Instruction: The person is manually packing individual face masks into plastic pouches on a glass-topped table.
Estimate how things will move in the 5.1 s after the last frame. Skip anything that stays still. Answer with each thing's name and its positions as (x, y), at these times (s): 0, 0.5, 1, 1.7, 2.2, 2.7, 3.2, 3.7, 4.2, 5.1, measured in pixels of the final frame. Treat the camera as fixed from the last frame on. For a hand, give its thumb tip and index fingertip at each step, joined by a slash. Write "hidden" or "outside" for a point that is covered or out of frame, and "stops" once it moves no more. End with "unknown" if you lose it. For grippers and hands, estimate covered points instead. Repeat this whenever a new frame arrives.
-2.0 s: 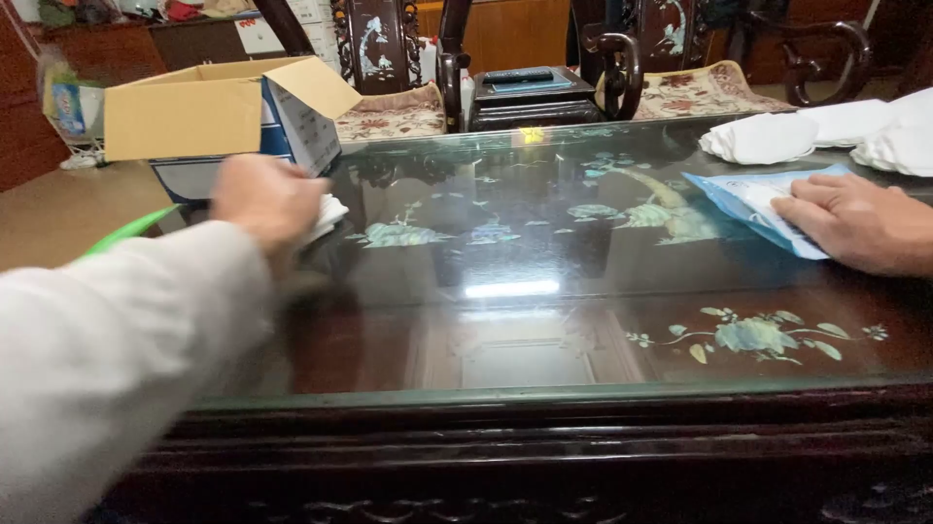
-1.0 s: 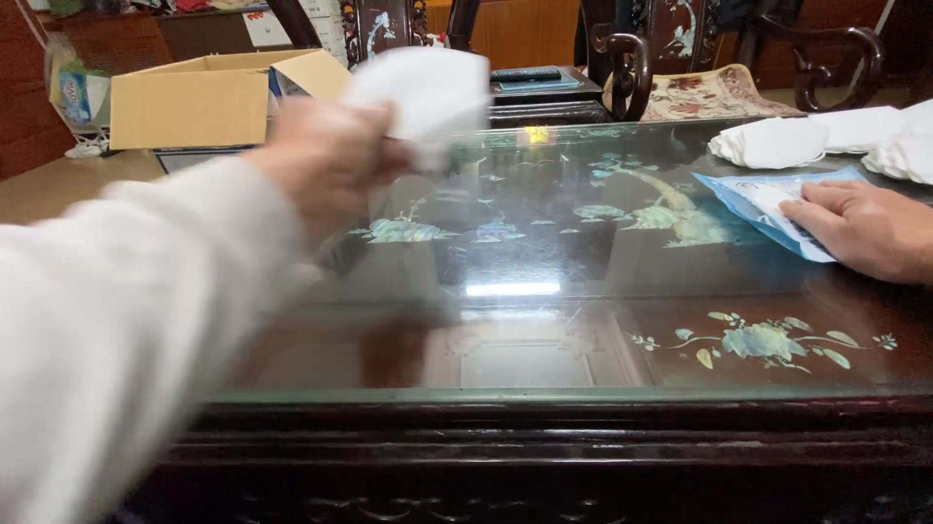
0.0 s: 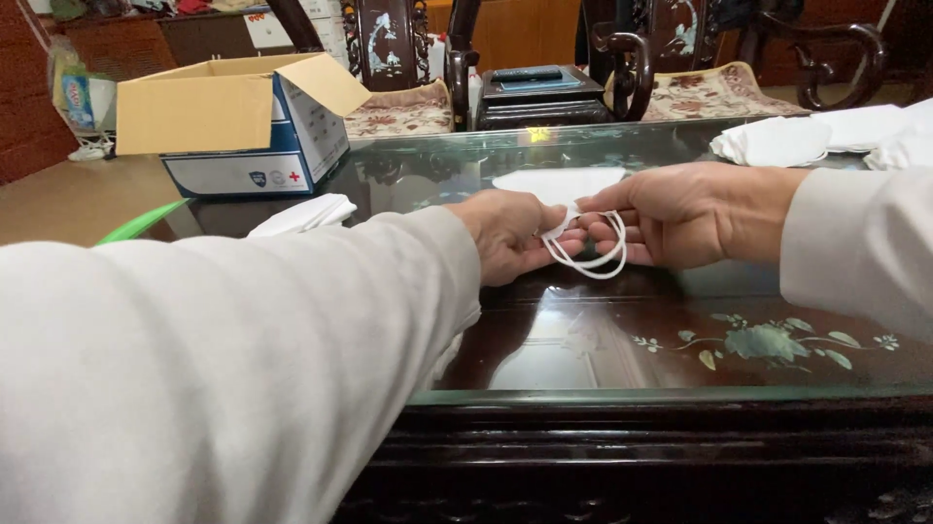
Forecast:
blue and white plastic pouch: (806, 197) (806, 197) (806, 197) (753, 203) (663, 201) (622, 239) (639, 237) (643, 239) (646, 241) (647, 219)
white folded face mask: (560, 186) (567, 174) (569, 203) (575, 221) (627, 211) (586, 232) hidden hidden hidden hidden
left hand: (562, 204)/(559, 221) (555, 216)/(558, 224) (526, 136)/(562, 177) (560, 216)/(568, 211) (611, 205)/(612, 203) (568, 209)/(599, 189) (631, 175)/(648, 187) (540, 246)/(573, 258) (531, 205)/(554, 252) (509, 212)/(492, 203)
right hand: (577, 210)/(582, 220) (597, 206)/(584, 217) (586, 205)/(594, 210) (739, 215)/(775, 215) (687, 187)/(687, 219) (612, 176)/(622, 205) (638, 192)/(650, 229) (645, 191)/(642, 218) (642, 195)/(636, 213) (653, 213)/(661, 242)

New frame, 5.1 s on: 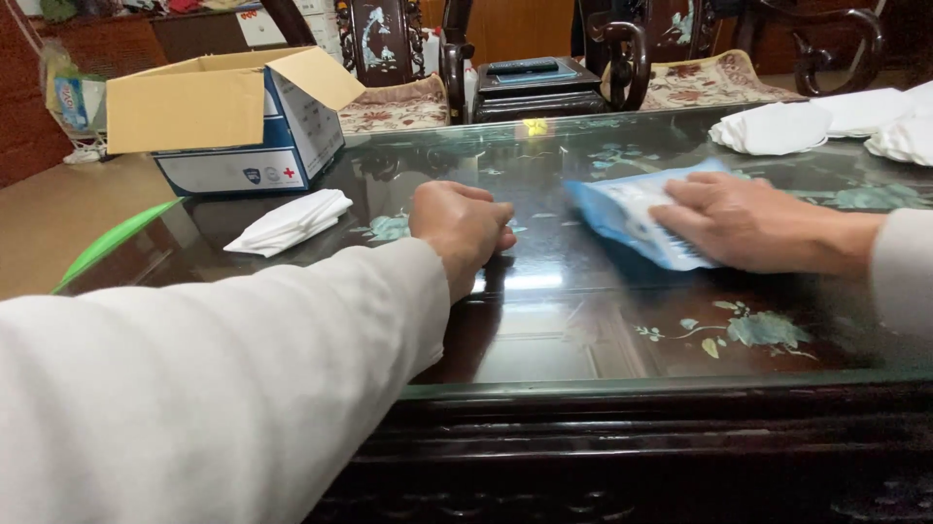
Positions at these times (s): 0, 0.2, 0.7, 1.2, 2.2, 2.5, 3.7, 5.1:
blue and white plastic pouch: (647, 214) (756, 197) (783, 194) (783, 197) (779, 195) (786, 197) (833, 161) (757, 185)
white folded face mask: (289, 217) (289, 217) (289, 217) (289, 217) (497, 137) (569, 171) (562, 157) (586, 206)
left hand: (506, 209)/(488, 200) (494, 212)/(486, 195) (487, 221)/(476, 188) (299, 191)/(276, 194) (458, 130)/(449, 153) (522, 183)/(520, 195) (552, 215)/(572, 209) (557, 206)/(564, 209)
right hand: (654, 207)/(662, 236) (765, 192)/(792, 224) (801, 185)/(814, 169) (803, 188)/(814, 174) (799, 188)/(811, 175) (800, 187)/(832, 160) (599, 195)/(587, 201) (760, 197)/(781, 204)

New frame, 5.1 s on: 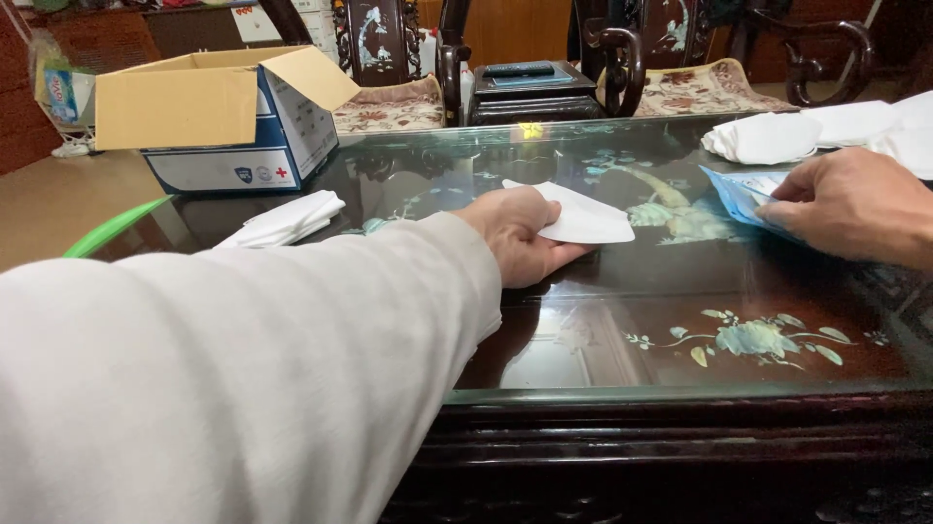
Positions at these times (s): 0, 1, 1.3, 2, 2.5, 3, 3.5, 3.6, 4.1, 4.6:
blue and white plastic pouch: (749, 195) (678, 223) (614, 231) (645, 239) (644, 241) (637, 244) (617, 224) (639, 216) (762, 204) (762, 204)
left hand: (551, 212)/(558, 215) (585, 247)/(552, 235) (544, 131)/(599, 176) (572, 266)/(591, 254) (543, 259)/(559, 264) (565, 273)/(569, 271) (481, 205)/(501, 217) (493, 213)/(490, 210) (502, 217)/(513, 210) (299, 213)/(259, 226)
right hand: (751, 207)/(772, 215) (613, 195)/(610, 215) (629, 179)/(639, 166) (645, 187)/(638, 168) (645, 198)/(637, 173) (632, 205)/(604, 214) (615, 215)/(638, 243) (645, 210)/(669, 241) (778, 196)/(786, 183) (778, 196)/(788, 184)

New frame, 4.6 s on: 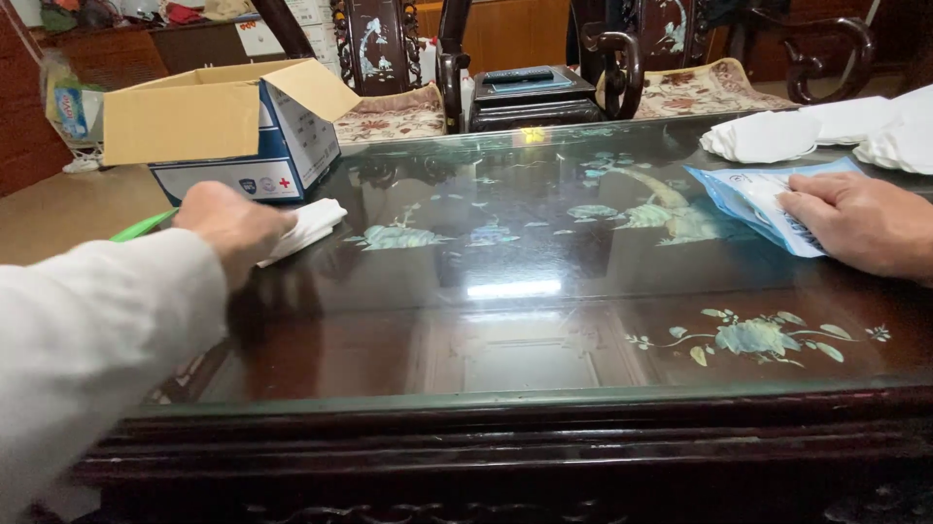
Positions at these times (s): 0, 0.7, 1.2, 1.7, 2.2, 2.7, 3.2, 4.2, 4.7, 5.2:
blue and white plastic pouch: (761, 202) (755, 205) (760, 202) (789, 185) (789, 185) (789, 185) (789, 185) (730, 198) (642, 217) (602, 230)
white folded face mask: (306, 224) (286, 178) (544, 193) (551, 176) (541, 188) (555, 194) (562, 211) (579, 215) (592, 215) (578, 225)
left hand: (303, 221)/(264, 235) (278, 195)/(260, 190) (513, 200)/(510, 203) (511, 188)/(514, 202) (540, 203)/(538, 221) (539, 214)/(537, 220) (530, 169)/(546, 191) (546, 207)/(551, 209) (544, 238)/(531, 228) (556, 212)/(577, 190)
right hand: (779, 195)/(789, 183) (776, 195)/(784, 182) (775, 195)/(782, 183) (745, 134)/(784, 114) (563, 209)/(560, 221) (585, 189)/(574, 204) (576, 205)/(582, 202) (742, 193)/(756, 207) (646, 186)/(643, 210) (597, 184)/(610, 199)

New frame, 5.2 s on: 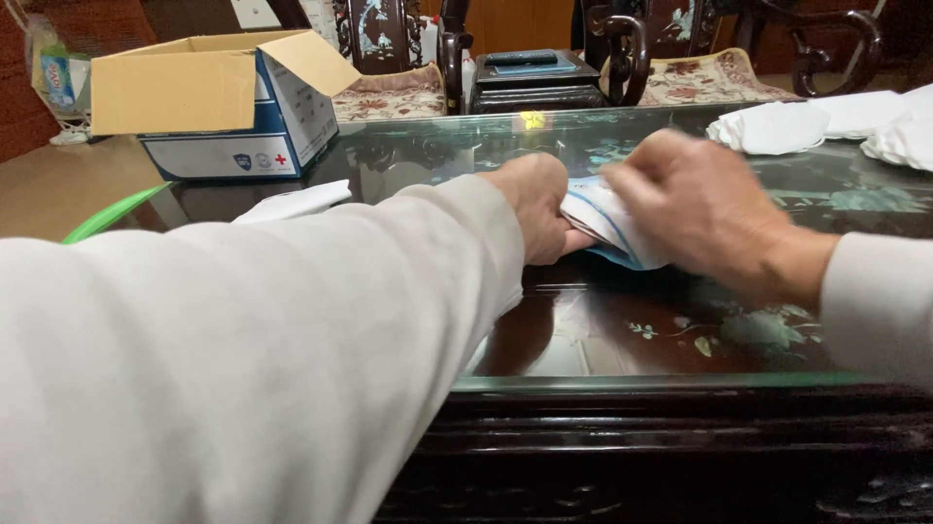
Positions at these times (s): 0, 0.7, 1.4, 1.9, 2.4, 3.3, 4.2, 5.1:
blue and white plastic pouch: (618, 224) (657, 225) (668, 228) (663, 230) (631, 209) (769, 195) (763, 192) (764, 190)
white folded face mask: hidden hidden hidden hidden (292, 204) (292, 204) (304, 196) (581, 168)
left hand: (560, 201)/(582, 179) (657, 152)/(677, 172) (588, 243)/(599, 246) (556, 249)/(578, 252) (494, 195)/(500, 221) (447, 173)/(448, 171) (300, 213)/(247, 205) (547, 183)/(539, 177)
right hand: (604, 173)/(616, 189) (658, 161)/(642, 173) (668, 170)/(654, 164) (657, 179)/(643, 164) (637, 198)/(640, 214) (782, 178)/(793, 205) (774, 177)/(781, 200) (776, 180)/(778, 187)

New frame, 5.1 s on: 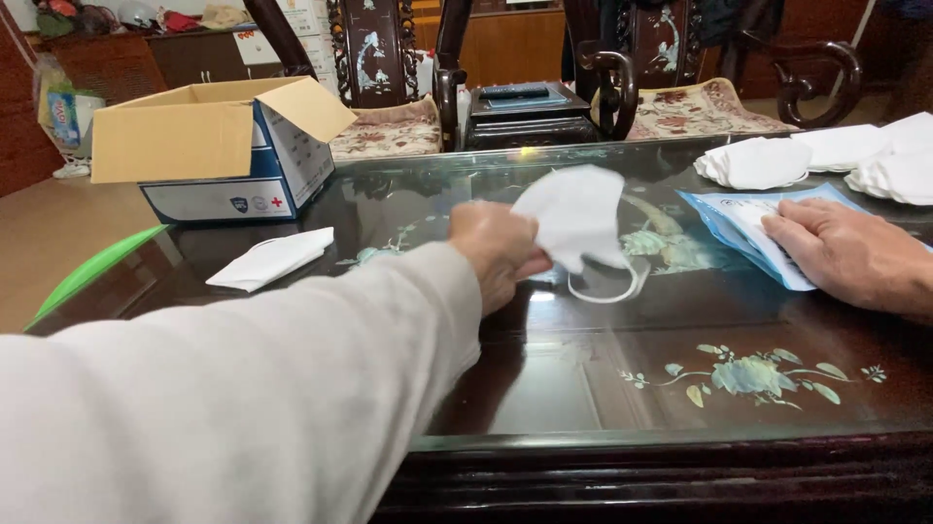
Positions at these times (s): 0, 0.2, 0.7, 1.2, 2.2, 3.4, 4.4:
blue and white plastic pouch: (752, 230) (748, 232) (813, 191) (813, 191) (813, 191) (724, 218) (617, 259)
white folded face mask: (571, 215) (560, 211) (561, 214) (551, 205) (554, 218) (561, 236) (565, 254)
left hand: (538, 228)/(531, 221) (519, 222)/(516, 234) (523, 211)/(527, 224) (540, 226)/(542, 242) (499, 207)/(540, 219) (543, 236)/(548, 238) (550, 236)/(578, 211)
right hand: (764, 219)/(766, 224) (758, 214)/(791, 236) (578, 224)/(582, 226) (570, 231)/(576, 238) (573, 227)/(569, 232) (726, 222)/(746, 236) (614, 184)/(623, 208)

